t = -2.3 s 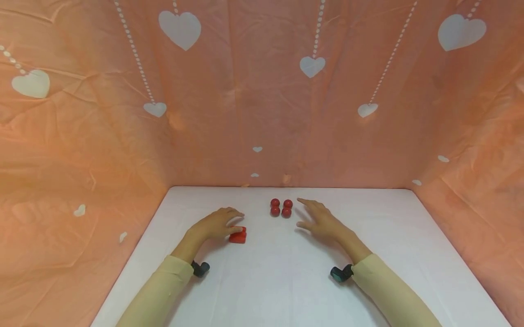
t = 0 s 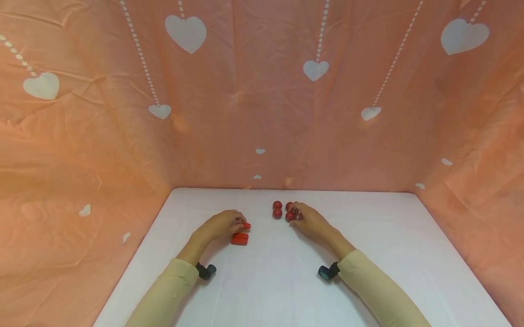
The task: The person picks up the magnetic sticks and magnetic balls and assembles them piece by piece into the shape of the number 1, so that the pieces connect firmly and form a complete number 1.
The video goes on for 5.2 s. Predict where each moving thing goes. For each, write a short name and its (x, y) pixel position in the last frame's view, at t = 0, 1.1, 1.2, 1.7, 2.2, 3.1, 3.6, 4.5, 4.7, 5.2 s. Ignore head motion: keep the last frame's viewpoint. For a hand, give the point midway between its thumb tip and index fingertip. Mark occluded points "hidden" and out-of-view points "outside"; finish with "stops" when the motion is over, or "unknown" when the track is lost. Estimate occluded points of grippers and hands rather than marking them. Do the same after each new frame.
red magnetic stick: (244, 226) (263, 227) (265, 228) (274, 232) (278, 235) (284, 241) (284, 241) (287, 240) (289, 239) (297, 234)
red magnetic ball: (290, 216) (295, 223) (295, 224) (293, 227) (293, 223) (289, 226) (288, 228) (291, 227) (292, 226) (299, 221)
left hand: (241, 229) (262, 229) (263, 229) (272, 233) (276, 238) (280, 244) (281, 244) (284, 242) (283, 239) (276, 225)
right hand: (287, 218) (290, 224) (291, 225) (288, 228) (289, 225) (286, 227) (285, 228) (288, 228) (289, 227) (295, 222)

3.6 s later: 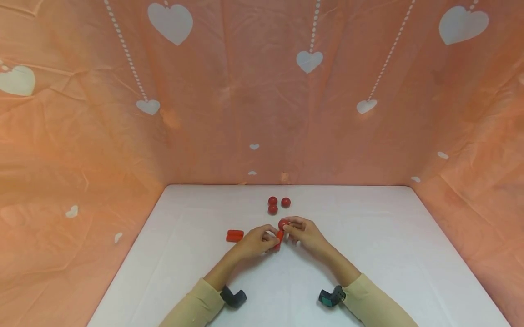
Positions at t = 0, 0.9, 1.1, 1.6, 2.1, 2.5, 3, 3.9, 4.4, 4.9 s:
red magnetic stick: (279, 238) (283, 237) (284, 236) (293, 230) stops
red magnetic ball: (283, 224) (286, 223) (287, 222) (294, 217) stops
red magnetic ball: (273, 210) (273, 210) (273, 210) (273, 210) (273, 210) (273, 210) (273, 209) (271, 211) (273, 215) (276, 223)
left hand: (276, 241) (280, 238) (278, 236) (271, 222) (268, 214) (272, 210) (272, 211) (270, 213) (272, 215) (275, 224)
right hand: (280, 225) (283, 225) (284, 224) (291, 218) stops

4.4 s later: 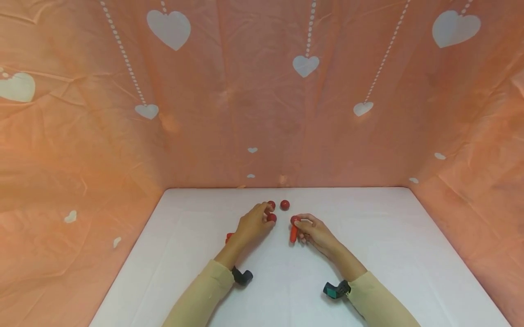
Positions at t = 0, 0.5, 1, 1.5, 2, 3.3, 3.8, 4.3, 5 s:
red magnetic ball: (272, 218) (275, 225) (277, 234) (281, 241) (284, 244) (288, 245) (288, 245) (285, 241) (282, 240)
left hand: (271, 218) (273, 227) (276, 235) (279, 242) (281, 246) (285, 248) (286, 247) (282, 243) (279, 241)

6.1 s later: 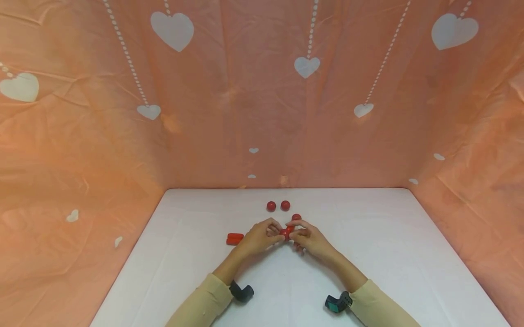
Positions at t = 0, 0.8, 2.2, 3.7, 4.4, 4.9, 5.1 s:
red magnetic stick: (235, 236) (235, 236) (235, 236) (235, 236) (235, 236) (241, 230) (244, 227)
left hand: (280, 236) (281, 234) (250, 227) (234, 236) (234, 236) (238, 232) (242, 229)

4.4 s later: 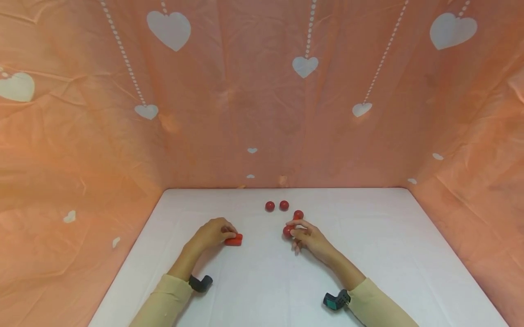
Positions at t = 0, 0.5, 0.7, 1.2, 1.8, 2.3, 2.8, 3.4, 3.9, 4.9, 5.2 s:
red magnetic stick: (234, 236) (239, 230) (242, 227) (256, 227) (264, 230) (270, 236) (276, 239) (281, 241) stops
left hand: (232, 236) (237, 232) (240, 229) (252, 229) (261, 233) (268, 240) (273, 244) (278, 246) (280, 246) stops

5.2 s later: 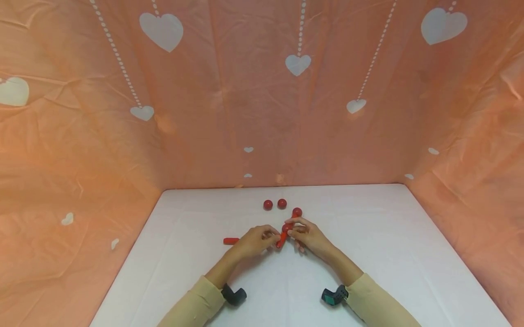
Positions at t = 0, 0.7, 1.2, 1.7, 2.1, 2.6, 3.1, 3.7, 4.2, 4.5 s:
red magnetic ball: (268, 204) (268, 204) (268, 204) (268, 204) (268, 204) (267, 205) (267, 207) (266, 205) (267, 213) (268, 220)
left hand: (277, 239) (266, 219) (263, 209) (263, 206) (265, 206) (266, 207) (265, 207) (264, 205) (266, 214) (267, 222)

